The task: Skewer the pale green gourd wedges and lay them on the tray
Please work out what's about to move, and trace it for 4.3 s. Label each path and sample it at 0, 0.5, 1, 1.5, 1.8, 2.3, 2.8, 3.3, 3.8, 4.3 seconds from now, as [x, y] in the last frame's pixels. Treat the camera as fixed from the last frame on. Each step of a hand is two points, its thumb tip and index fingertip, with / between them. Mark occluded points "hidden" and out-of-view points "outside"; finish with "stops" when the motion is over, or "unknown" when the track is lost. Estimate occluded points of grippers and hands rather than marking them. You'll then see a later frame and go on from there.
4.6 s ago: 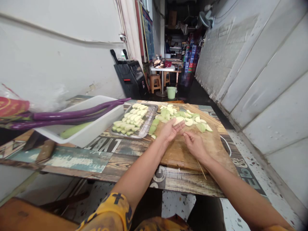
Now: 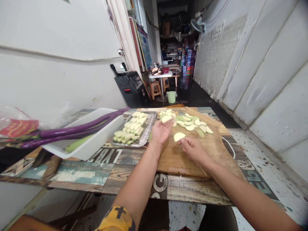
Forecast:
bamboo skewer: [187, 146] [186, 149] [185, 150] [185, 150] [185, 151] [186, 149] [187, 148] [187, 148] [222, 128] [211, 130]
pale green gourd wedge: [180, 136] [177, 140] [177, 139] [178, 138] [178, 139] [178, 137] [180, 135] [181, 133] [225, 116] [210, 119]
pale green gourd wedge: [167, 119] [166, 122] [168, 123] [169, 123] [170, 124] [173, 125] [177, 126] [179, 127] [227, 109] [211, 112]
left hand: [162, 119]/[168, 116] [162, 120]/[165, 119] [165, 121]/[167, 120] [167, 121]/[168, 121] [168, 121]/[169, 121] [170, 122]/[172, 122] [175, 123]/[177, 123] [178, 123]/[180, 124] [207, 140]/[203, 130] [189, 123]/[188, 121]
right hand: [181, 139]/[178, 145] [179, 143]/[177, 148] [179, 142]/[176, 148] [179, 142]/[177, 147] [180, 144]/[178, 148] [180, 141]/[177, 146] [181, 139]/[178, 144] [183, 137]/[179, 140] [225, 117]/[220, 120] [210, 121]/[206, 124]

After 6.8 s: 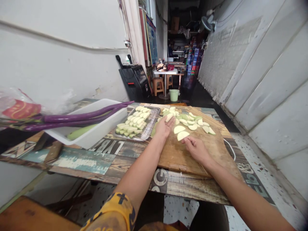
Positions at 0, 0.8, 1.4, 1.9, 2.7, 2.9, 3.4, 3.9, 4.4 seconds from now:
pale green gourd wedge: [169, 117] [169, 117] [169, 117] [171, 118] [174, 119] [170, 118] [174, 117] [176, 118] [177, 118]

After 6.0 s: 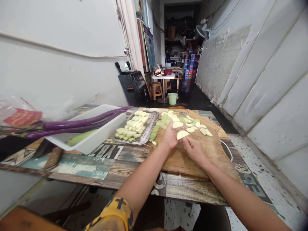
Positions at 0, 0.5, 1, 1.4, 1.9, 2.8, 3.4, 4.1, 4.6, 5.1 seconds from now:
bamboo skewer: [188, 145] [187, 145] [187, 144] [184, 144] [217, 125] hidden hidden [198, 132] [186, 139] [185, 140]
pale green gourd wedge: [182, 134] [182, 136] [182, 135] [179, 138] [218, 120] hidden hidden [196, 126] [184, 136] [183, 138]
pale green gourd wedge: [178, 125] [177, 127] [179, 129] [175, 132] [219, 113] hidden hidden [194, 120] [179, 131] [177, 133]
pale green gourd wedge: [175, 119] [171, 122] [175, 120] [170, 124] [220, 107] hidden hidden [191, 114] [174, 127] [172, 129]
pale green gourd wedge: hidden hidden hidden hidden hidden hidden [193, 137] [178, 126] [164, 121] [162, 121]
left hand: [173, 119]/[184, 124] [174, 120]/[181, 122] [171, 118]/[182, 122] [164, 117]/[176, 121] [188, 130]/[188, 126] [189, 127]/[192, 124] [195, 139]/[192, 137] [179, 127]/[180, 124] [163, 120]/[162, 119] [160, 120]/[159, 119]
right hand: [183, 139]/[181, 144] [183, 141]/[180, 145] [183, 140]/[180, 145] [181, 142]/[179, 146] [215, 124]/[210, 125] unknown

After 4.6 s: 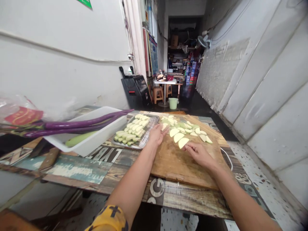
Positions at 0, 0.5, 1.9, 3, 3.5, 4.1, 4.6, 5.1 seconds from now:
left hand: [163, 124]/[162, 124] [161, 124]/[160, 123] [163, 124]/[162, 125] [162, 124]/[160, 124] [163, 124]/[162, 124] [166, 125]/[166, 125] [166, 125]/[169, 124] [166, 125]/[166, 125]
right hand: [186, 146]/[184, 152] [185, 148]/[184, 153] [183, 148]/[182, 154] [183, 149]/[181, 155] [183, 149]/[181, 155] [183, 149]/[181, 155] [182, 148]/[180, 153] [181, 149]/[180, 155]

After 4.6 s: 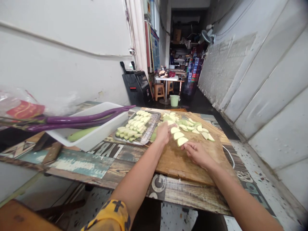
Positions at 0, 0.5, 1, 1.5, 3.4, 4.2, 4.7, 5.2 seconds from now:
bamboo skewer: [186, 146] [185, 147] [184, 146] [185, 144] [139, 128] [139, 128] [139, 128] hidden
pale green gourd wedge: [182, 141] [181, 143] [181, 142] [182, 139] [139, 127] [139, 127] [139, 127] hidden
pale green gourd wedge: [179, 135] [177, 137] [177, 136] [178, 133] [135, 126] [135, 126] [135, 126] hidden
pale green gourd wedge: [175, 130] [173, 132] [173, 131] [175, 128] [130, 124] [130, 124] [130, 124] hidden
pale green gourd wedge: [170, 123] [169, 124] [169, 125] [172, 124] [127, 123] [127, 123] [127, 123] hidden
bamboo skewer: hidden hidden hidden hidden hidden [206, 120] [209, 115] [205, 120]
right hand: [184, 145]/[182, 150] [183, 146]/[182, 152] [182, 146]/[181, 151] [184, 143]/[183, 148] [177, 117]/[178, 118] [214, 128]/[215, 129] [214, 124]/[213, 124] [206, 135]/[203, 134]

